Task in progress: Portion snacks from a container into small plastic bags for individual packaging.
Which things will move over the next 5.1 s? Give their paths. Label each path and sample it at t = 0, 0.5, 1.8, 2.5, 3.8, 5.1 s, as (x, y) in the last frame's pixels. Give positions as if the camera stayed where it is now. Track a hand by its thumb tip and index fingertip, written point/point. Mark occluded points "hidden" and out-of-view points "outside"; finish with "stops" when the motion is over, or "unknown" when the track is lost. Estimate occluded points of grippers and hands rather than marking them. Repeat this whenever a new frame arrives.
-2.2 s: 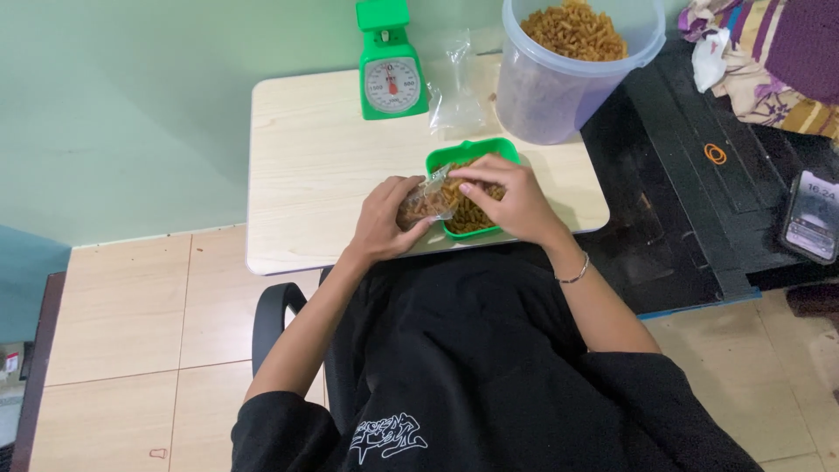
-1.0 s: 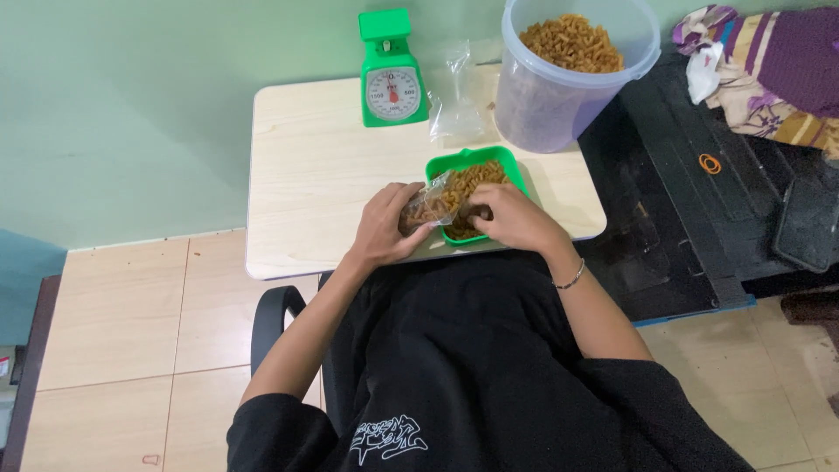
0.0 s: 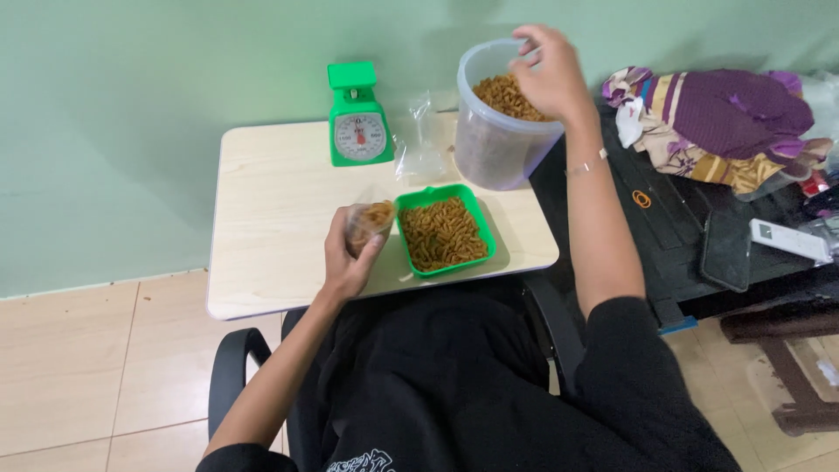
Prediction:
small clear plastic bag of snacks: (370, 222) (380, 230) (396, 239) (396, 237) (390, 235) (389, 238)
left hand: (378, 235)/(368, 211) (389, 243)/(377, 213) (400, 254)/(390, 224) (401, 252)/(390, 223) (400, 248)/(382, 216) (397, 253)/(382, 218)
right hand: (514, 65)/(512, 40) (491, 117)/(494, 122) (512, 56)/(507, 74) (518, 58)/(503, 73) (422, 211)/(414, 210) (424, 238)/(413, 231)

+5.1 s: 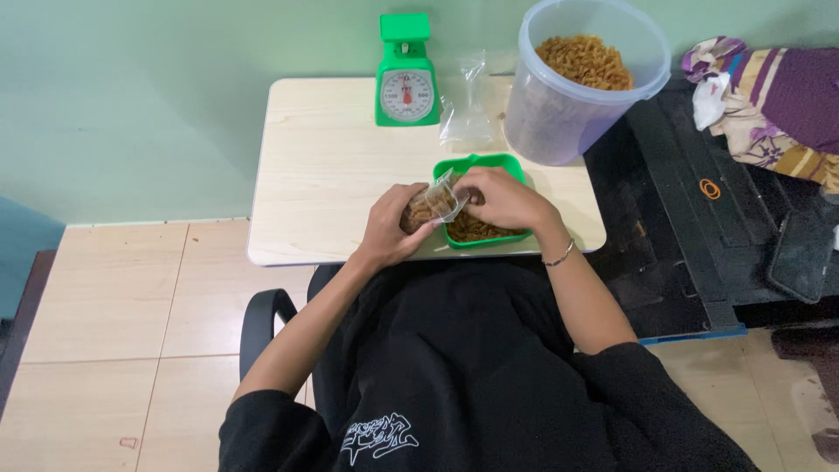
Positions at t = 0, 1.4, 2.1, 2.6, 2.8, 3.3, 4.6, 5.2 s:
right hand: (469, 210)/(458, 201) (486, 173)/(469, 171) (476, 212)/(470, 207) (457, 197)/(448, 181) (471, 183)/(463, 174) (475, 219)/(469, 215) (476, 204)/(461, 188) (476, 183)/(473, 170)

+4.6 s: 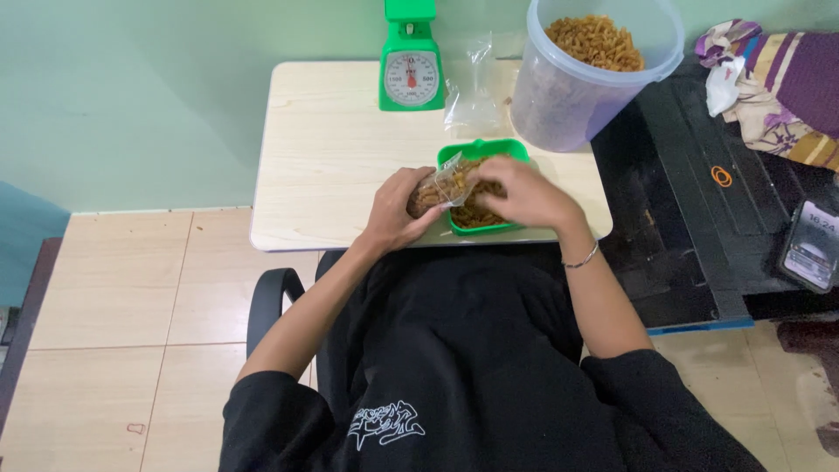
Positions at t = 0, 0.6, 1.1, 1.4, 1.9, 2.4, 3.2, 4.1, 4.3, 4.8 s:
right hand: (480, 192)/(465, 175) (480, 170)/(477, 157) (465, 173)/(463, 163) (479, 190)/(466, 174) (486, 186)/(480, 178) (467, 182)/(459, 170) (559, 70)/(555, 66) (574, 50)/(599, 54) (578, 34)/(594, 62) (532, 72)/(538, 100)

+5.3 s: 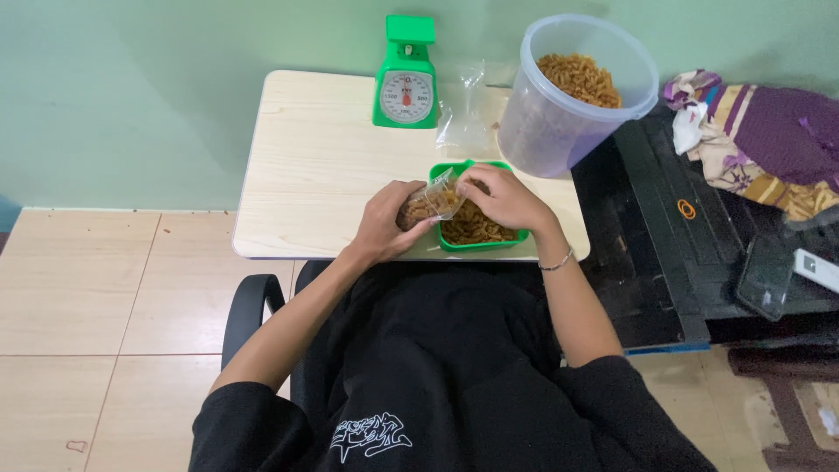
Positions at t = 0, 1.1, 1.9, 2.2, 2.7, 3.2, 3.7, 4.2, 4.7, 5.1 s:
right hand: (462, 182)/(460, 194) (466, 193)/(448, 178) (461, 201)/(439, 193) (449, 217)/(434, 195) (454, 200)/(446, 198) (477, 204)/(469, 201) (481, 204)/(471, 197) (484, 196)/(479, 183) (545, 165)/(544, 159) (533, 126)/(535, 120)

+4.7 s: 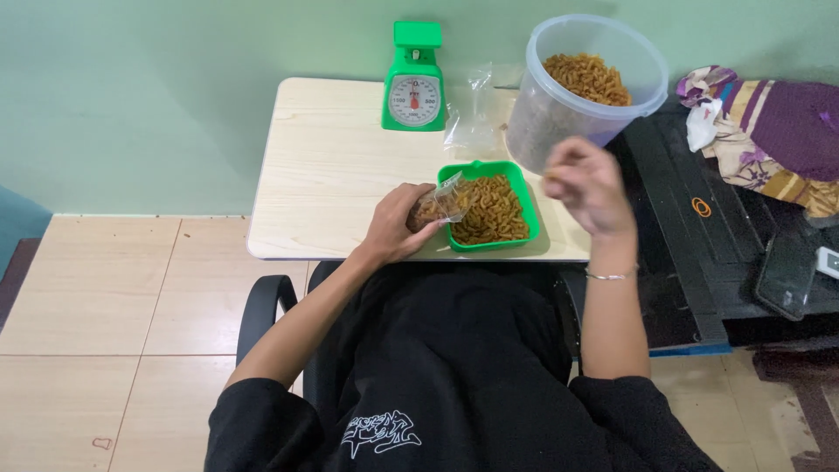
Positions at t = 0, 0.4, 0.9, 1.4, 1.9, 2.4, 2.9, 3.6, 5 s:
right hand: (554, 168)/(553, 162) (541, 130)/(544, 123) (557, 80)/(559, 76) (536, 103)/(543, 102) (547, 92)/(584, 86) (537, 100)/(558, 116) (559, 98)/(579, 91) (554, 87)/(583, 87) (558, 82)/(585, 87)

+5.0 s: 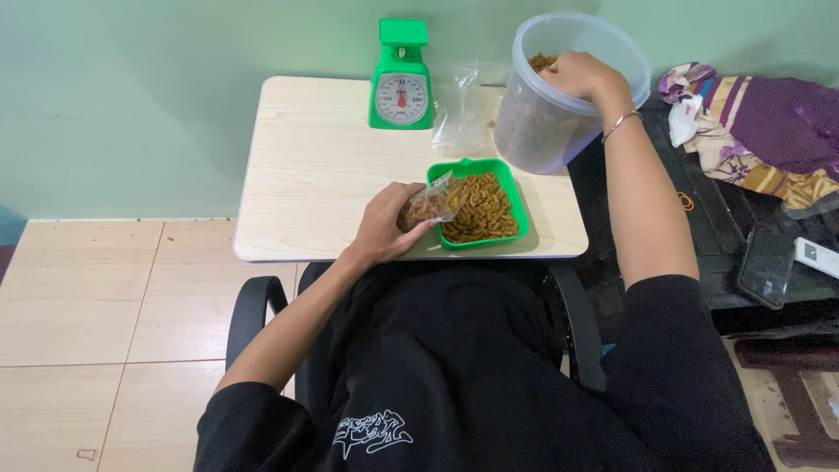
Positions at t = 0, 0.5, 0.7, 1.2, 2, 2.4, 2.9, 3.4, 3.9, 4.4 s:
small clear plastic bag of snacks: (427, 205) (426, 204) (426, 203) (426, 204) (399, 184) (402, 186) (416, 200) stops
left hand: (433, 220)/(424, 188) (433, 220)/(424, 186) (433, 220)/(423, 187) (433, 219)/(424, 186) (411, 197)/(398, 159) (415, 199)/(403, 162) (430, 213)/(418, 176) stops
right hand: (543, 74)/(569, 77) (545, 74)/(571, 76) (541, 77)/(571, 76) (544, 69)/(572, 75) (449, 170)/(456, 181) (449, 179)/(447, 182) (472, 181)/(447, 176) (466, 187)/(452, 180) (464, 200)/(457, 190) (462, 178)/(456, 164)

